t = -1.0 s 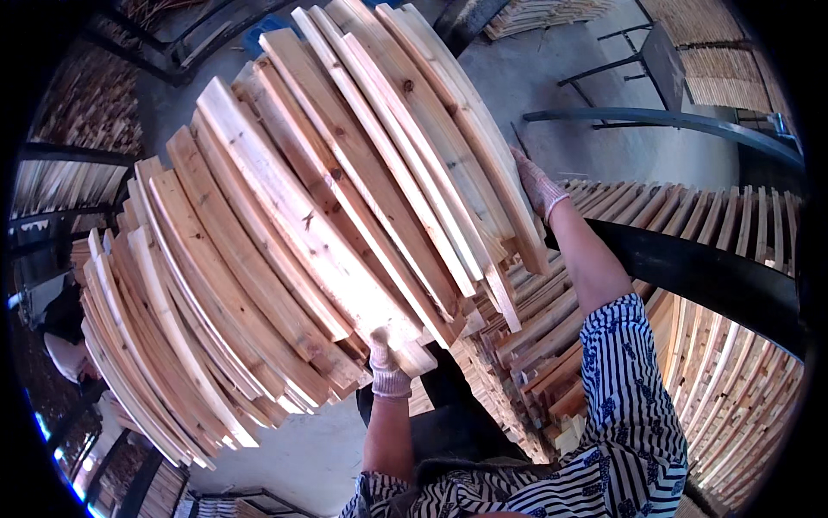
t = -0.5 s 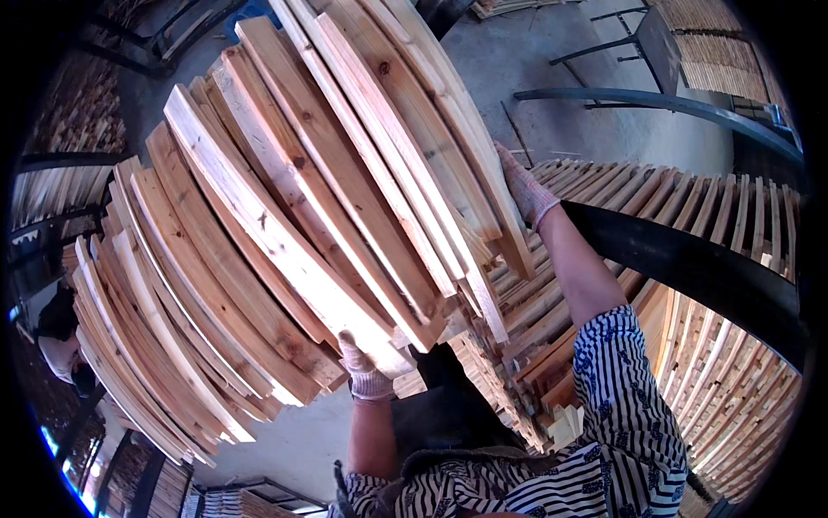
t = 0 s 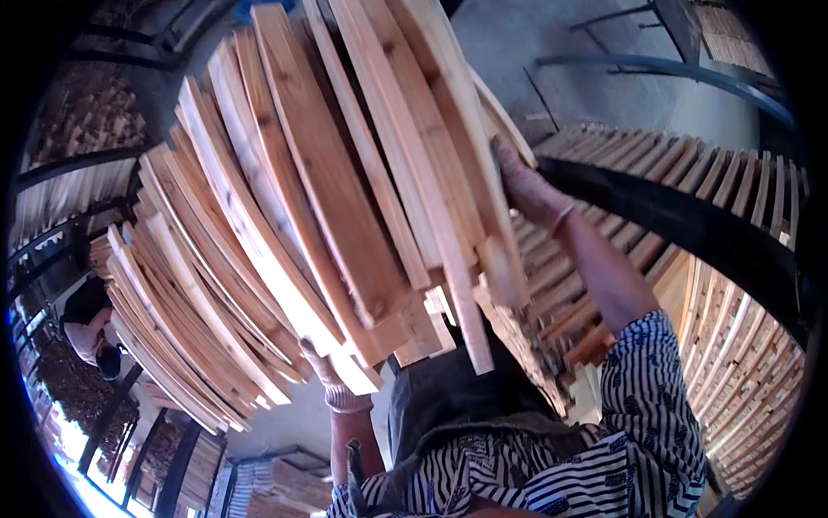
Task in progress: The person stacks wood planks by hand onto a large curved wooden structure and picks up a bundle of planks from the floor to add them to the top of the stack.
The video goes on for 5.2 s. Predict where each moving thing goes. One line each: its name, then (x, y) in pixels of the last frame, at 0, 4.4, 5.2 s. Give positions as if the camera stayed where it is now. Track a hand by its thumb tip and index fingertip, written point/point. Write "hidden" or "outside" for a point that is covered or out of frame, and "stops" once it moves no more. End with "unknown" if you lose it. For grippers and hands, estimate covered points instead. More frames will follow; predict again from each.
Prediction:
bundle of wooden planks: (356, 194) (356, 271) (484, 386)
left hand: (301, 339)/(338, 307) (274, 328)/(285, 297) (377, 495)/(375, 423)

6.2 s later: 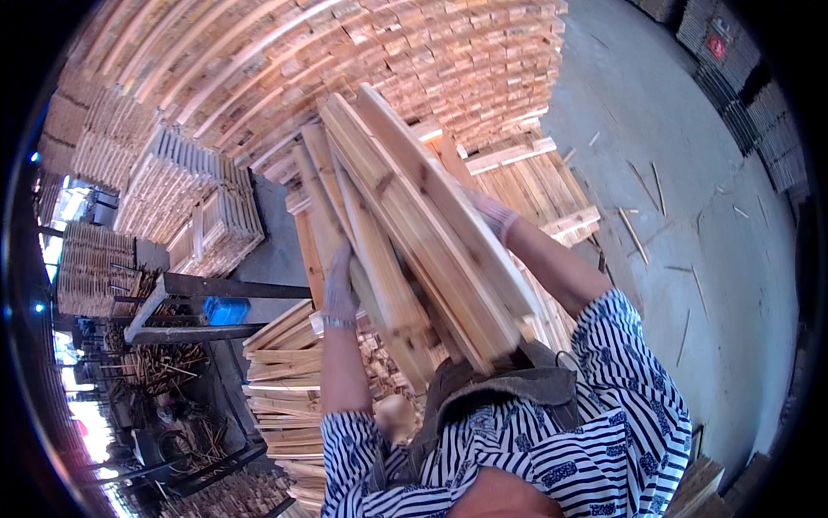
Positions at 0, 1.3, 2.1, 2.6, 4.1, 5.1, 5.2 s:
bundle of wooden planks: (408, 240) (429, 211) (426, 220) (436, 209) stops
pale narrow wooden plank: hidden hidden (533, 192) (536, 199) (485, 214) (493, 204) (493, 204)
orange-toned wooden plank: hidden hidden (530, 192) (545, 204) (545, 200) (518, 207) (491, 213)
left hand: (349, 244)/(360, 240) (404, 202)/(372, 176) (409, 207)/(380, 175) (411, 203)/(396, 167) (414, 202)/(389, 170) stops
right hand: (445, 178)/(434, 189) (446, 193)/(454, 179) (532, 198)/(537, 176) (526, 218)/(518, 201) (477, 223)/(489, 215) (519, 213)/(524, 194) (491, 216)/(499, 197)

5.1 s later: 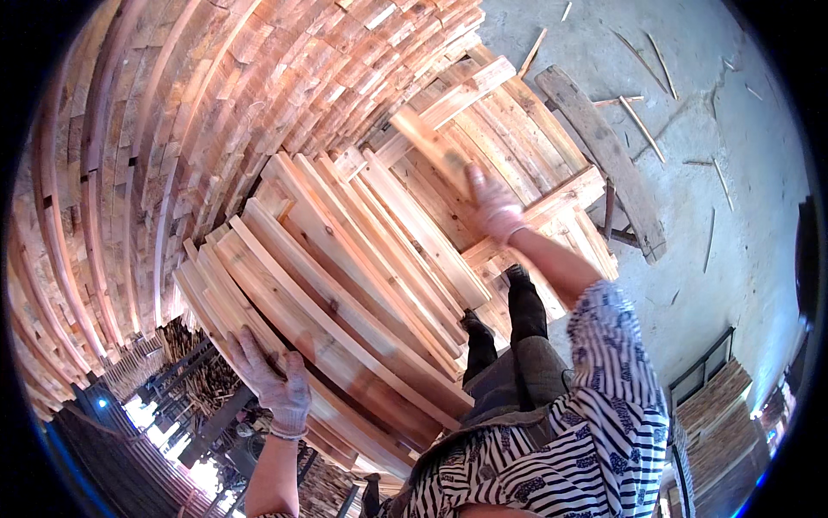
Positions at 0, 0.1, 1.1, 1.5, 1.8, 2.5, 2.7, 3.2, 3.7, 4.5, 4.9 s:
bundle of wooden planks: (321, 343) (322, 342) (321, 352) (317, 350) (316, 351) (309, 360) (308, 350) (312, 361) (310, 345) stops
orange-toned wooden plank: (468, 188) (430, 213) (453, 212) (429, 214) (389, 227) stops
pinkish wooden plank: hidden hidden hidden hidden hidden (351, 320) (353, 301) (473, 232) (448, 207) (464, 180) (474, 165)
left hand: (295, 353)/(241, 330) (296, 352)/(242, 328) (292, 340)/(235, 320) (295, 338)/(244, 318) (284, 323)/(235, 297) (270, 344)/(241, 323) (272, 340)/(244, 315) (266, 361)/(241, 333) (265, 376)/(240, 347) (278, 379)/(244, 349) (284, 378)/(256, 357)
right hand: (469, 207)/(471, 171) (429, 225)/(434, 192) (511, 274)/(521, 268) (492, 264)/(498, 259) (341, 301)/(356, 241) (324, 350)/(327, 260) (343, 330)/(342, 255) (455, 225)/(469, 181) (432, 209)/(441, 177) (454, 194)/(472, 154) (455, 182)/(477, 148)

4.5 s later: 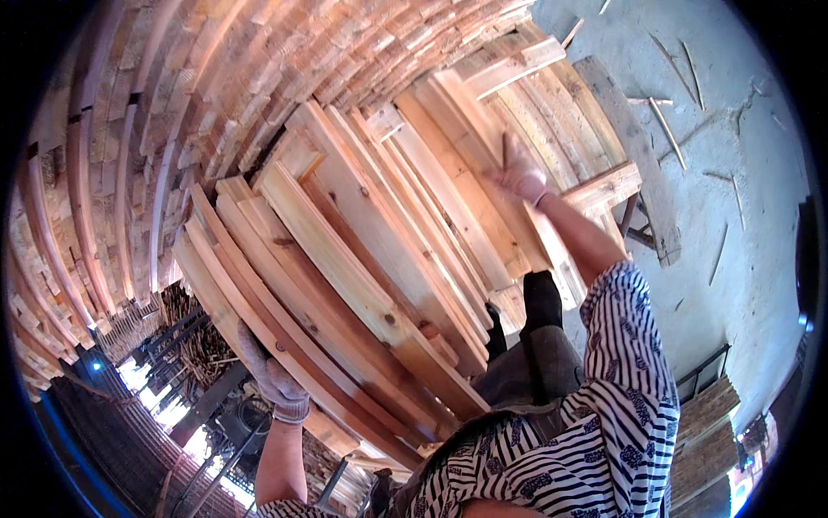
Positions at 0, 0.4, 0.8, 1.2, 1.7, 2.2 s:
pinkish wooden plank: (498, 155) (513, 142) (501, 161) (503, 159) (506, 158) (486, 173)
left hand: (287, 360)/(249, 323) (294, 358)/(263, 334) (284, 361)/(248, 325) (272, 358)/(245, 321) stops
right hand: (487, 169)/(509, 130) (492, 156)/(517, 125) (482, 170)/(485, 136) (484, 169)/(510, 123) (496, 165)/(509, 121) (470, 184)/(474, 139)

